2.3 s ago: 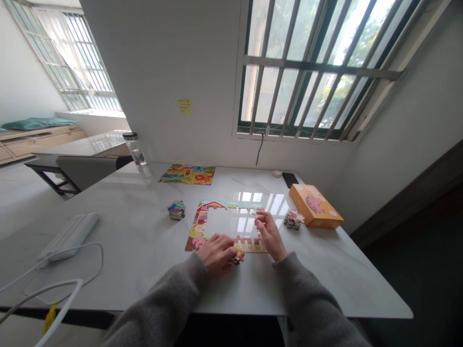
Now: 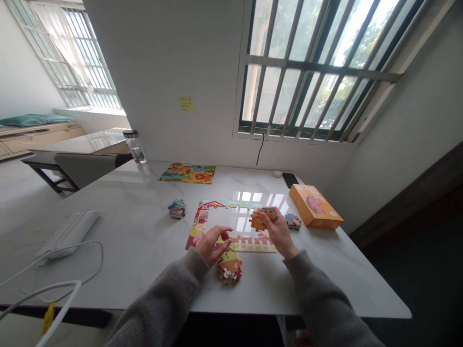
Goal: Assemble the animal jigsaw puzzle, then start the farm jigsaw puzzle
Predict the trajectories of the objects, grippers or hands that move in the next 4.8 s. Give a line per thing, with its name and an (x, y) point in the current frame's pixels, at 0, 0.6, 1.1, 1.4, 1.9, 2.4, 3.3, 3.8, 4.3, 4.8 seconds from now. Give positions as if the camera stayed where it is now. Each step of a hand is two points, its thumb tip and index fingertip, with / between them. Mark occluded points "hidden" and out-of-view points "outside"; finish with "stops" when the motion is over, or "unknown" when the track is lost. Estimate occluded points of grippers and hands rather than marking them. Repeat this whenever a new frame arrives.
bunch of brown-edged puzzle pieces: (263, 219) (230, 233) (233, 234) (232, 233) (231, 232) (232, 233) (235, 232) (237, 231) (233, 234) (234, 230)
left hand: (230, 240)/(232, 231) (230, 236)/(225, 233) (230, 237)/(225, 239) (229, 237)/(224, 240) (230, 237)/(223, 238) (231, 240)/(229, 233) (228, 238)/(231, 230) (230, 239)/(231, 225) (234, 238)/(226, 231) (231, 237)/(223, 233)
right hand: (264, 212)/(264, 211) (237, 228)/(233, 227) (241, 232)/(240, 228) (240, 230)/(239, 226) (240, 231)/(240, 225) (240, 229)/(241, 226) (241, 227)/(245, 225) (241, 227)/(244, 225) (239, 233)/(242, 230) (243, 227)/(243, 220)

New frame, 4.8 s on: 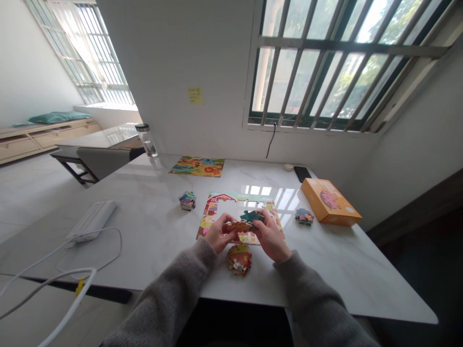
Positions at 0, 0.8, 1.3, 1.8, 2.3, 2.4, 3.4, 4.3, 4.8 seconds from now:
teal puzzle pieces: hidden (232, 223) (233, 230) (238, 224) (294, 210) (303, 210) (306, 214) stops
brown and cream puzzle piece: hidden hidden (241, 255) (241, 255) (241, 255) (241, 255) (241, 255) (248, 237) (243, 218)
left hand: (240, 230)/(233, 225) (235, 225)/(233, 223) (233, 233)/(237, 225) (239, 233)/(239, 215) (235, 232)/(239, 221) (234, 232)/(239, 222) (234, 234)/(240, 232) (237, 231)/(239, 233) (234, 223)/(230, 230)
right hand: (253, 220)/(253, 214) (253, 265)/(238, 255) (237, 223)/(229, 216) (244, 223)/(242, 217) (302, 209)/(297, 201) (312, 208)/(306, 202) (264, 243)/(256, 240) (254, 247)/(255, 237) (247, 228)/(250, 223)

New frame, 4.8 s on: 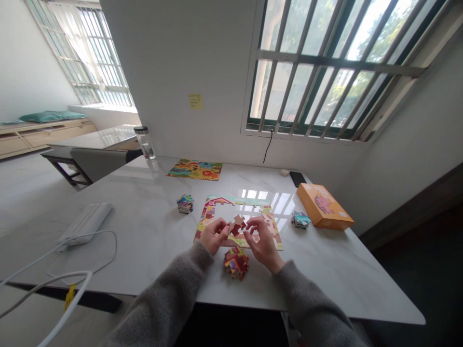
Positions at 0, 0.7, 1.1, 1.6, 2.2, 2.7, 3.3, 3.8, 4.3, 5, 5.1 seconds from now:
pink and brown puzzle piece: (237, 227) (237, 233) (238, 230) (240, 234) (242, 234) (241, 233) (249, 219) stops
brown and cream puzzle piece: (241, 222) (240, 230) (242, 224) (244, 230) (246, 231) (246, 230) (258, 220) (269, 223) stops
left hand: (232, 227)/(227, 233) (239, 233)/(238, 228) (236, 231)/(230, 230) (234, 238)/(237, 228) (235, 238)/(231, 239) (235, 237)/(232, 237) (232, 234)/(234, 233) (233, 235)/(235, 234) (233, 235)/(235, 236) (247, 222)/(249, 216) (247, 223)/(249, 218)
right hand: (245, 231)/(247, 226) (242, 231)/(240, 219) (245, 228)/(242, 220) (247, 227)/(244, 224) (250, 234)/(245, 223) (245, 239)/(241, 228) (255, 222)/(251, 218) (270, 214)/(265, 209) (270, 220)/(266, 221) stops

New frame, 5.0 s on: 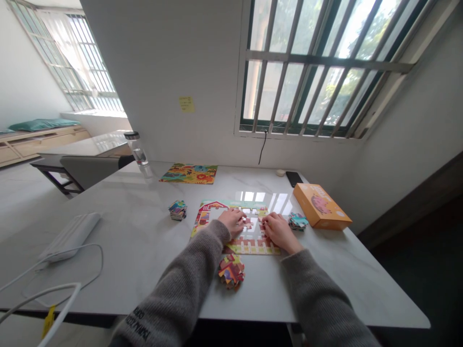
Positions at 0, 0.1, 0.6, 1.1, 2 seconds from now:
pink and brown puzzle piece: (246, 224) (247, 224) (254, 222) stops
left hand: (243, 227)/(246, 219) (243, 227)/(246, 222) (252, 225)/(256, 222) (253, 226)/(256, 226) (231, 272)/(235, 262)

